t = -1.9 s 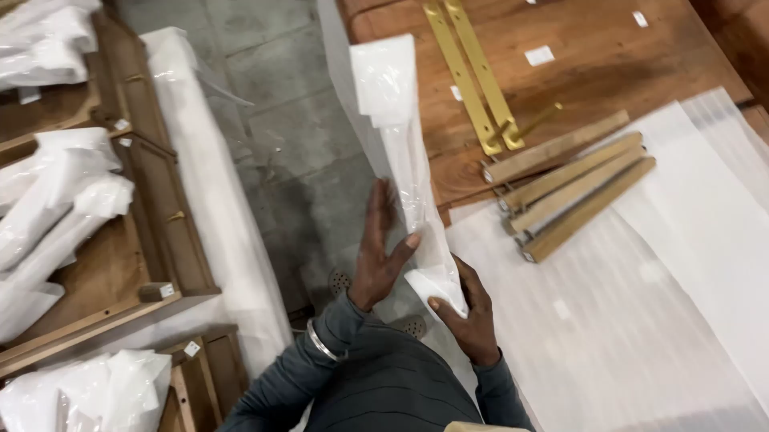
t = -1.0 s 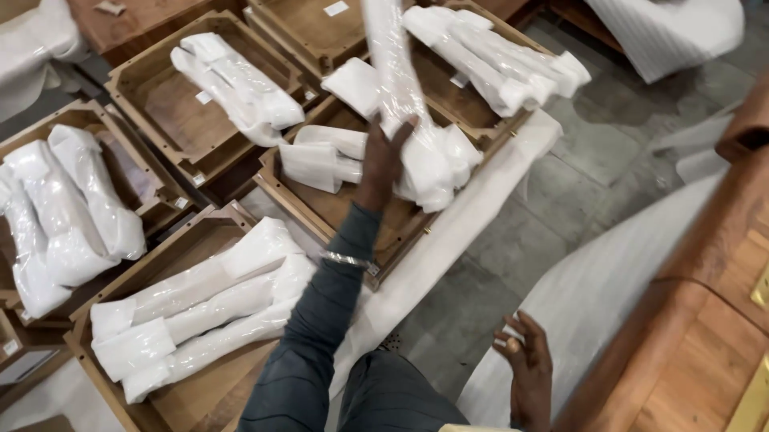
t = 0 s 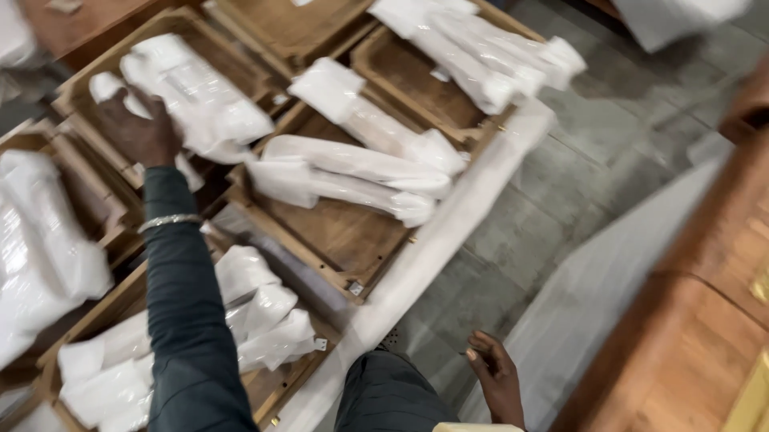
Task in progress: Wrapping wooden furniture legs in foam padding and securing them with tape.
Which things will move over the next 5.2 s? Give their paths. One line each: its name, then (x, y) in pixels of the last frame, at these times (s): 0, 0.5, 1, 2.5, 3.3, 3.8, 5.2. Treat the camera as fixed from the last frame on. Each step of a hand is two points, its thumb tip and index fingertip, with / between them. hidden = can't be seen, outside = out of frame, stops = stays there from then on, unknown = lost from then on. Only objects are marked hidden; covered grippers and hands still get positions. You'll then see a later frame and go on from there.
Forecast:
right hand: (471, 351)/(479, 336) outside outside outside outside outside outside

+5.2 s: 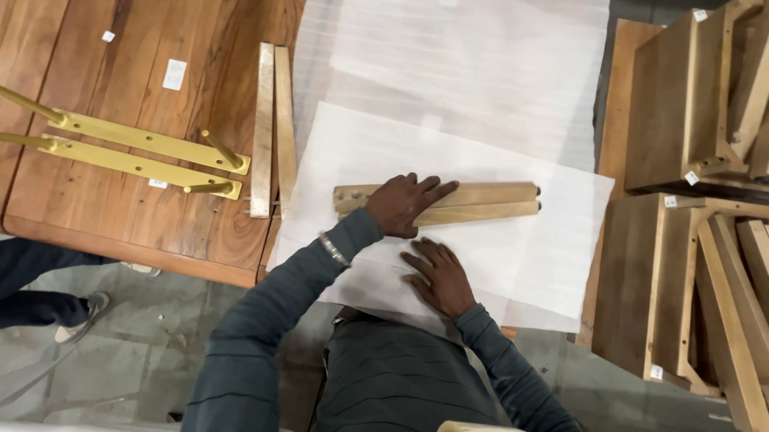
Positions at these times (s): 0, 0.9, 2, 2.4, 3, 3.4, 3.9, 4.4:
tapered wooden leg with bolts: (447, 215) (385, 223) (385, 223) (441, 242) (441, 239) (454, 247) (451, 239) hidden
tapered wooden leg with bolts: (437, 194) (366, 200) (469, 163) (463, 160) stops
white foam wrapping sheet: (451, 216) (416, 237) (416, 237) (416, 237) (416, 237) (426, 202) (429, 211) (446, 206)
white foam sheet: hidden (413, 135) (456, 77) stops
left hand: (415, 228)/(453, 178) (407, 275)/(415, 251) (398, 272)/(403, 255) (395, 267)/(398, 261) (405, 278)/(410, 273) (405, 277)/(408, 272) (415, 234)/(413, 231) (419, 216)/(419, 204)
right hand: (409, 279)/(406, 256) (493, 168)/(497, 140) (463, 189)/(466, 168) (429, 251)/(433, 229) (430, 251)/(433, 229) (441, 258)/(447, 235) (448, 245)/(450, 225) (431, 248)/(434, 222)

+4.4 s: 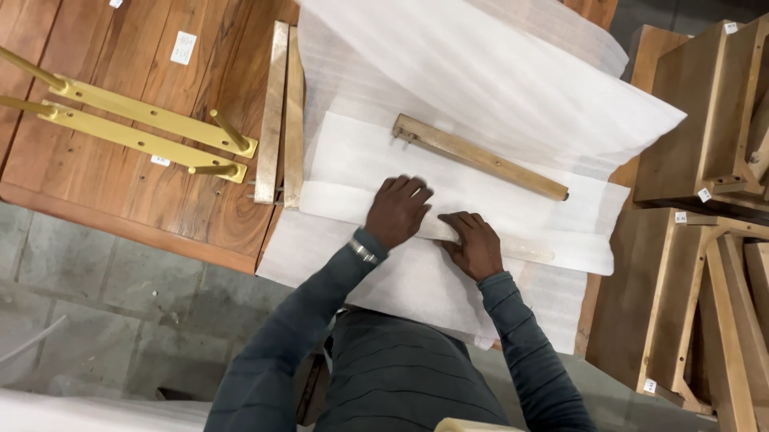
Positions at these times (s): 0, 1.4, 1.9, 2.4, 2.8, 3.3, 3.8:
tapered wooden leg with bolts: (481, 158) (532, 70) (472, 164) (462, 183) (463, 193) (464, 204) (460, 211)
left hand: (427, 210)/(428, 198) (417, 236)/(412, 214) (420, 236)/(415, 208) (419, 237)/(415, 210) (421, 237)/(413, 218) (419, 233)/(411, 216) (420, 234)/(418, 192)
right hand: (438, 243)/(442, 216) (532, 74)/(536, 61) (500, 162)/(496, 156) (486, 201)/(486, 203) (466, 201)/(471, 184) (466, 220)/(469, 196) (460, 224)/(464, 206)

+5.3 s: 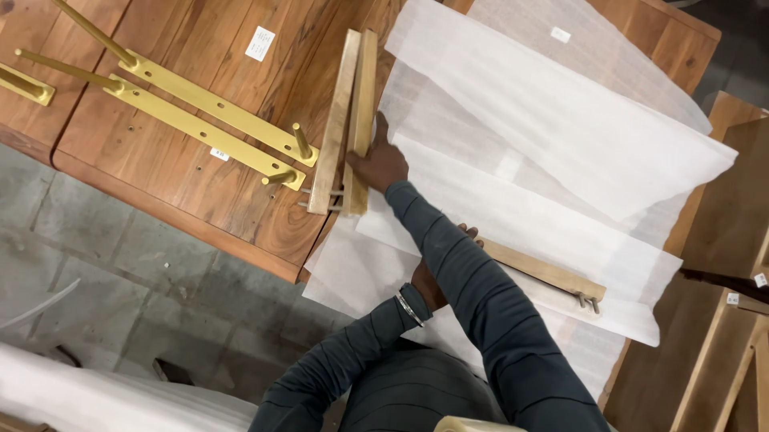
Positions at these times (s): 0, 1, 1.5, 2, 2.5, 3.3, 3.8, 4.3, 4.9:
tapered wooden leg with bolts: (362, 122) (485, 80) (477, 74) stops
white foam wrapping sheet: (517, 246) (517, 246) (515, 231) (509, 259) (517, 267) (528, 260) (540, 257) (542, 253) (516, 249)
roll of clear packing tape: (478, 426) (478, 426) (478, 426) (478, 426) (478, 426) (478, 426) (478, 426) (500, 347) (519, 280)
left hand: (477, 275)/(477, 240) (468, 268)/(479, 239) (468, 266)/(477, 237) (459, 265)/(468, 250) (442, 256)/(438, 243) (497, 268)/(507, 222) (489, 261)/(504, 218) (497, 259)/(514, 215) (490, 260)/(513, 216)
right hand: (348, 155)/(385, 109) (514, 131)/(522, 108) (511, 216)/(536, 176) (512, 278)/(508, 266) (502, 280)/(499, 271) (501, 270)/(503, 263) (533, 381)/(547, 370) unknown

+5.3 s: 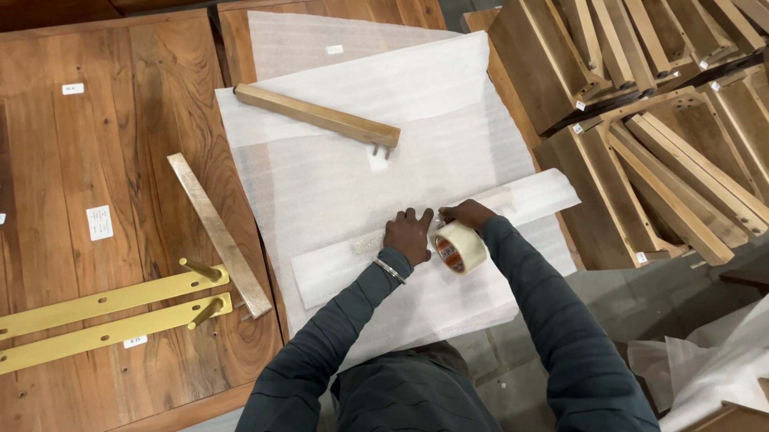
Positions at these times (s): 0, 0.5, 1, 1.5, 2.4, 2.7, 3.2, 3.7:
white foam wrapping sheet: (435, 235) (430, 230) (436, 259) (420, 261) (434, 241) (433, 242) (434, 244) (442, 248)
roll of clear packing tape: (459, 247) (465, 283) (417, 234) (417, 223) (443, 228) (463, 283) (481, 296) (459, 297)
left hand: (426, 254)/(428, 212) (428, 252)/(421, 205) (426, 291)/(430, 240) (416, 275)/(426, 242) (425, 262)/(414, 230) (426, 263)/(414, 230) (441, 258)/(444, 221) (453, 259)/(450, 267)
right hand: (439, 211)/(444, 223) (457, 274)/(454, 261) (443, 292)/(439, 283) (408, 203)/(401, 197) (451, 205)/(445, 207) (449, 254)/(450, 255) (454, 269)/(458, 271) (445, 272)/(448, 273)

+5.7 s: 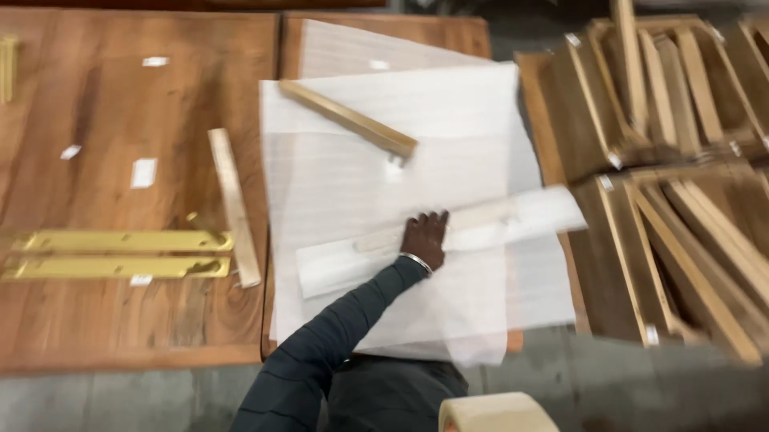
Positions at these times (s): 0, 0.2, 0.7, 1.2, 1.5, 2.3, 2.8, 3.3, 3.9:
white foam wrapping sheet: (439, 238) (446, 255) (441, 247) (445, 257) (447, 254) (448, 254) (443, 257) (426, 240) (406, 235)
roll of clear packing tape: hidden (495, 410) hidden hidden hidden hidden hidden hidden (378, 224)
left hand: (439, 246)/(441, 209) (442, 261)/(449, 225) (435, 261)/(404, 233) (352, 247)/(349, 244) (353, 245)/(354, 242) (350, 252)/(347, 237) (380, 262)/(362, 238) (375, 265)/(361, 233) (371, 265)/(362, 247)

